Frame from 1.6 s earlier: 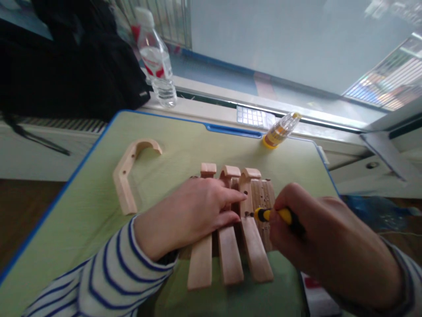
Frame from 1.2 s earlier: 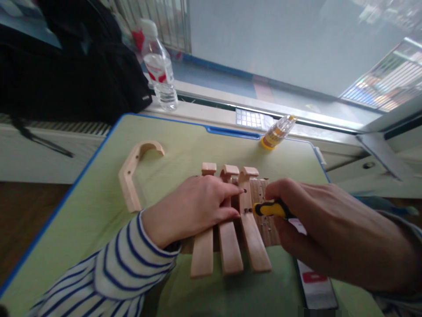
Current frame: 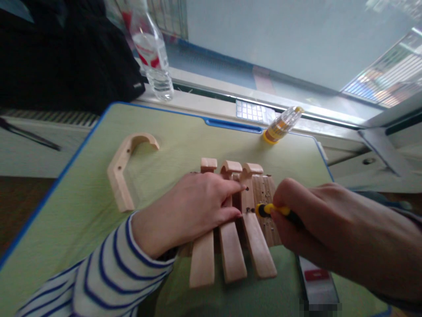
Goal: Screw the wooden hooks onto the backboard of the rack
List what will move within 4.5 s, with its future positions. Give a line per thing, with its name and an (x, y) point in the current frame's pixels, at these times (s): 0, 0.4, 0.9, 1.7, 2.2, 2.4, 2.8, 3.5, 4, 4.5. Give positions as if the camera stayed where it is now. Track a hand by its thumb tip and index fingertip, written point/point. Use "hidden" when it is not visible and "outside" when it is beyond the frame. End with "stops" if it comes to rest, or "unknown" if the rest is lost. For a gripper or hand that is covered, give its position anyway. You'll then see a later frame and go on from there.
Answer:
yellow and black screwdriver: (274, 211) (274, 208) (275, 208) (273, 210) (274, 187) (303, 187) (293, 194) (272, 203) (275, 208) (275, 208)
left hand: (240, 212)/(238, 200) (241, 212)/(238, 200) (241, 212)/(239, 200) (244, 224)/(243, 208) (218, 291)/(229, 236) (211, 267)/(227, 241) (196, 254)/(215, 230) (196, 251)/(202, 215) (194, 253)/(202, 222) (216, 268)/(222, 246)
right hand: (277, 216)/(287, 221) (281, 210)/(293, 221) (279, 210)/(294, 218) (300, 238)/(291, 233) (283, 208)/(281, 196) (339, 215)/(329, 195) (312, 217)/(300, 199) (281, 232)/(275, 207) (249, 252)/(238, 230) (245, 170)/(239, 149)

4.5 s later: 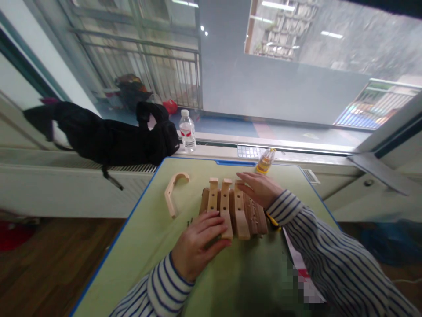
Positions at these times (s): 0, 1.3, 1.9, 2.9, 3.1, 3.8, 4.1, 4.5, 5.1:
curved wooden hook: (169, 189) (169, 189) (169, 190) (215, 187) (243, 194) (261, 205) (255, 203) (251, 200) (252, 199)
left hand: (227, 243)/(229, 227) (218, 240)/(214, 218) (172, 214)/(168, 208) (209, 223)/(202, 248) (239, 243)/(226, 253) (259, 246)/(258, 234) (264, 244)/(261, 225) (266, 232)/(268, 225) (263, 229)/(268, 225)
right hand: (240, 186)/(237, 175) (228, 183)/(222, 177) (227, 184)/(221, 174) (236, 170)/(232, 147) (257, 162)/(249, 151) (261, 177)/(255, 175) (253, 180)/(248, 179) (251, 183)/(245, 183) (252, 183)/(246, 182)

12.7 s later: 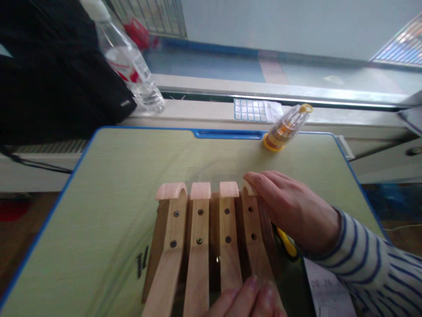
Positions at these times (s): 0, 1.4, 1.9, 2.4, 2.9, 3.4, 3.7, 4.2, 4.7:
small black screw: (139, 266) (139, 266) (139, 266) (139, 266) (139, 266) (139, 266) (141, 267) (141, 276) hidden
right hand: (255, 199)/(243, 187) (257, 199)/(248, 180) (257, 202)/(248, 179) (334, 288)/(329, 230) unknown

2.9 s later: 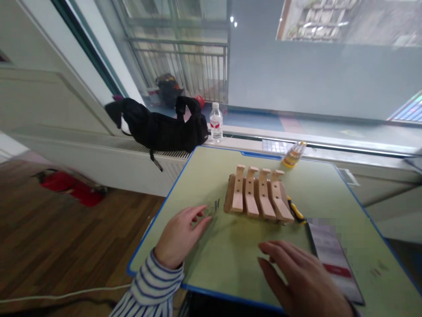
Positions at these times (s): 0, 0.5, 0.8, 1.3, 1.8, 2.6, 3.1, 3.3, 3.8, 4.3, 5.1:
small black screw: (215, 206) (215, 206) (216, 205) (215, 210) hidden hidden hidden hidden (300, 192) (278, 185) (275, 186)
left hand: (207, 217)/(206, 208) (212, 205)/(214, 199) (213, 205)/(219, 201) (212, 208)/(216, 208) (213, 221)/(213, 224) (248, 237)/(249, 237) (278, 221)/(278, 206) (284, 225)/(283, 207) (288, 224)/(289, 206) (290, 223)/(291, 212) (287, 217)/(290, 212)
right hand: (264, 264)/(258, 253) (249, 239)/(242, 231) (237, 236)/(232, 226) (231, 237)/(225, 224) (238, 242)/(232, 231) (270, 258)/(260, 237) (333, 252)/(329, 238) (337, 233)/(333, 227) (306, 191)/(304, 189) (284, 183)/(281, 183) (280, 184)/(276, 184)

